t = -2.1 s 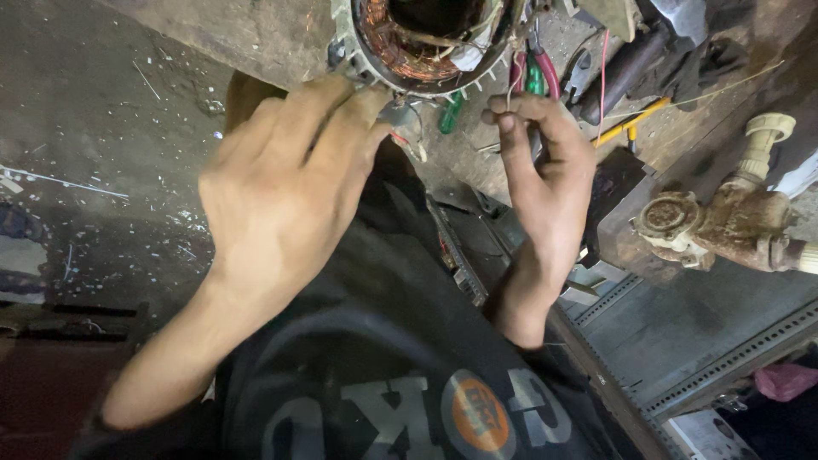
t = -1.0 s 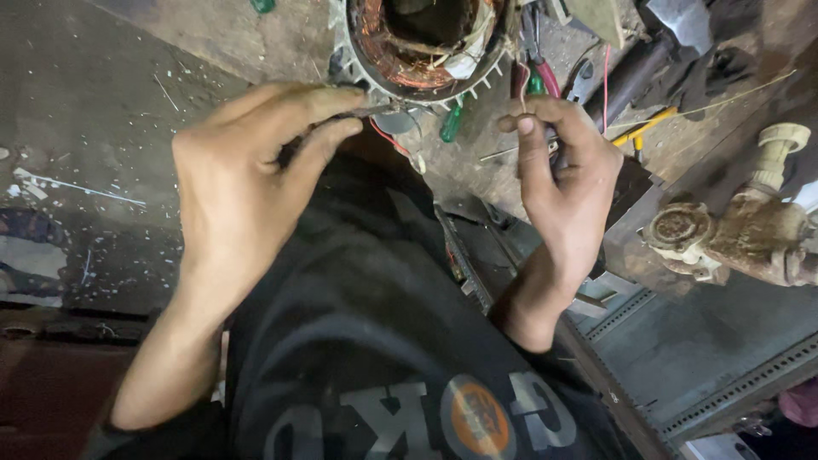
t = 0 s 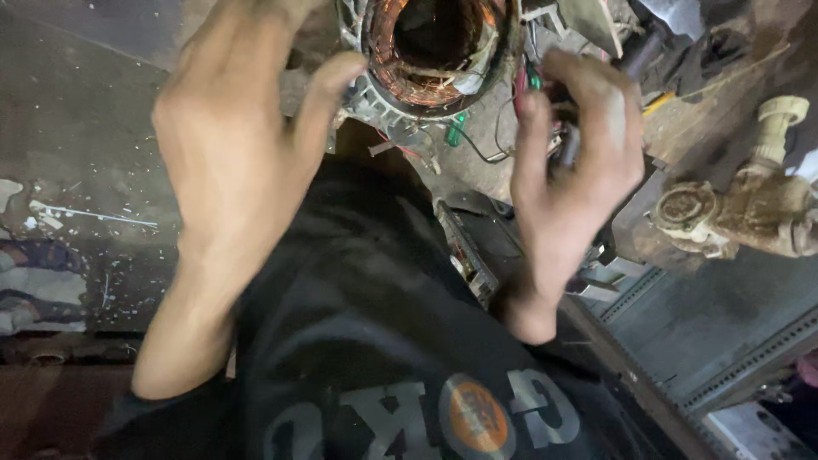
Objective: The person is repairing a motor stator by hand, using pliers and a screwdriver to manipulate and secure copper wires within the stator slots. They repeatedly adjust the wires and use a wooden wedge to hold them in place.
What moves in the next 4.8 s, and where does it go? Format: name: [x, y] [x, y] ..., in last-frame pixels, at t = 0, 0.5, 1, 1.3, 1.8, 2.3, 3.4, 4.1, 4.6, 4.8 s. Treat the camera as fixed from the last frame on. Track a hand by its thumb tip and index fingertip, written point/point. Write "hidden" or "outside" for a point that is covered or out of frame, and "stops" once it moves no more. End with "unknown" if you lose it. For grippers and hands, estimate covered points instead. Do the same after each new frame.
short red and grey lead wire bundle: [399, 146] [399, 146] [399, 146] [399, 146] [399, 146] [384, 159] [386, 191] [380, 181] [386, 203] [387, 201]
left hand: [331, 78]/[311, 32] [293, 29]/outside [281, 29]/[301, 4] [277, 37]/outside [287, 132]/[237, 99] [364, 145]/[358, 130] [284, 181]/[281, 143] [355, 193]/[346, 142] [350, 180]/[358, 152] [356, 174]/[359, 157]
right hand: [535, 95]/[555, 72] [513, 62]/[529, 57] [519, 87]/[531, 75] [513, 85]/[525, 84] [473, 169]/[477, 155] [422, 171]/[425, 149] [401, 194]/[398, 184] [399, 198]/[392, 176] [403, 199]/[377, 226] [401, 187]/[373, 201]

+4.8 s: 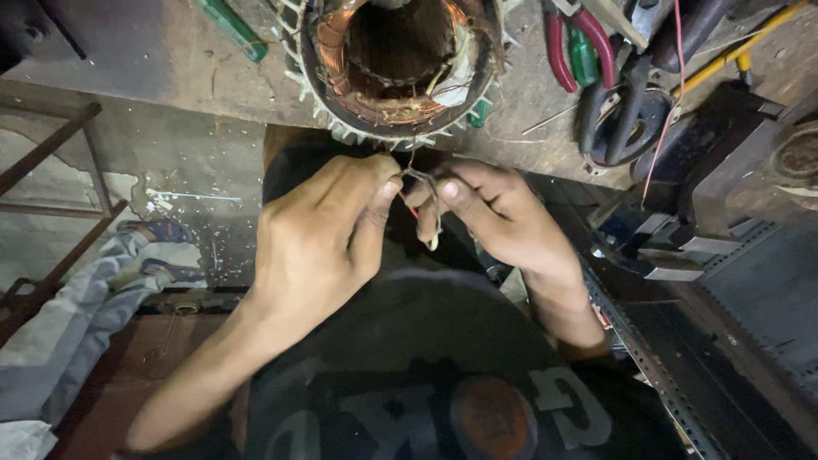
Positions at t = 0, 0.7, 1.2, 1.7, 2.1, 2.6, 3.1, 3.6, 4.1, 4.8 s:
short red and grey lead wire bundle: [424, 204] [449, 202] [461, 207] [463, 197] [446, 197] [406, 174] [431, 173] hidden hidden [417, 228]
left hand: [390, 186]/[391, 170] [389, 182]/[390, 170] [378, 178]/[379, 173] [386, 174]/[385, 162] [382, 175]/[371, 160] [391, 183]/[384, 178] [379, 195]/[402, 155] [401, 168]/[370, 165] [380, 197]/[391, 162] [390, 176]/[378, 171]
right hand: [439, 185]/[415, 198] [472, 260]/[475, 218] [522, 201]/[514, 188] [625, 94]/[623, 68] [601, 97]/[594, 85] [408, 166]/[428, 151] [443, 181]/[448, 167] [399, 150]/[407, 132] [416, 162]/[418, 152] [441, 174]/[441, 161]

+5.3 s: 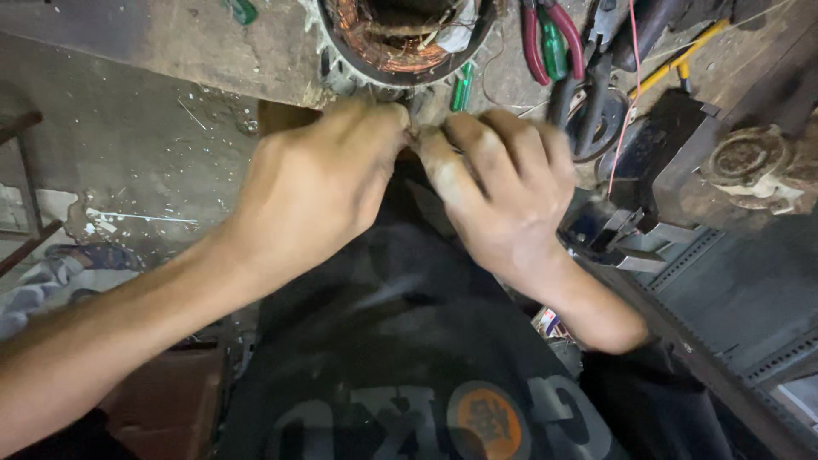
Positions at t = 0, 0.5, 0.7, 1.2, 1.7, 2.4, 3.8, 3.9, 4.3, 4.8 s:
black-handled cutting pliers: [588, 79] [588, 79] [588, 79] [588, 79] [588, 79] [593, 80] [436, 177] [435, 176] [448, 164] [452, 163]
short red and grey lead wire bundle: [412, 138] [411, 213] [422, 206] [403, 163] [398, 161] [406, 142] [282, 182] [282, 181] [297, 169] [284, 167]
left hand: [395, 142]/[392, 128] [395, 160]/[377, 126] [365, 158]/[384, 140] [401, 168]/[395, 158] [381, 166]/[379, 148] [386, 165]/[377, 162] [383, 171]/[356, 152] [380, 172]/[357, 152] [384, 178]/[368, 161] [374, 175]/[371, 162]
right hand: [428, 150]/[432, 125] [423, 153]/[414, 153] [426, 155]/[421, 143] [414, 165]/[407, 144] [416, 172]/[417, 152] [575, 107]/[598, 91] [424, 198]/[432, 160] [425, 194]/[437, 160] [447, 189]/[464, 165] [465, 193]/[477, 161]

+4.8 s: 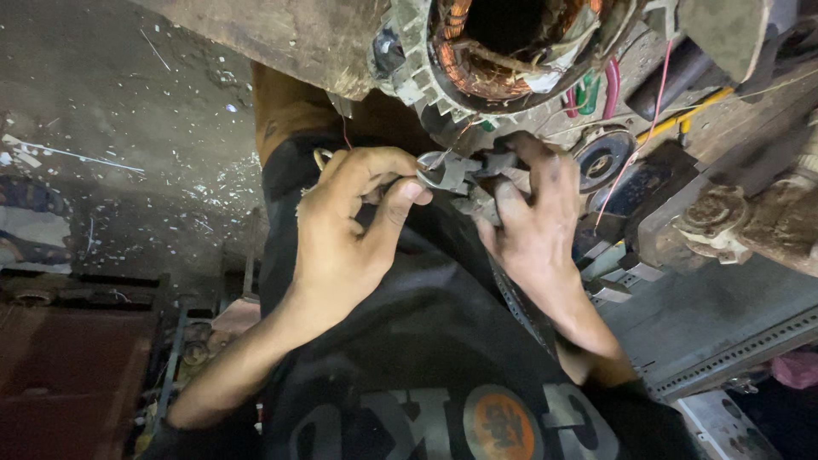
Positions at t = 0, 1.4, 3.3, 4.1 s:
finned motor stator with copper windings: [505, 41] [505, 41] [505, 41] [513, 8]
black-handled cutting pliers: [476, 176] [564, 108] [598, 88] hidden
left hand: [413, 184]/[412, 170] [43, 130]/outside outside [561, 100]/[587, 60]
right hand: [478, 206]/[501, 181] [540, 144]/[570, 137] [611, 116]/[623, 106] [663, 188]/[659, 168]

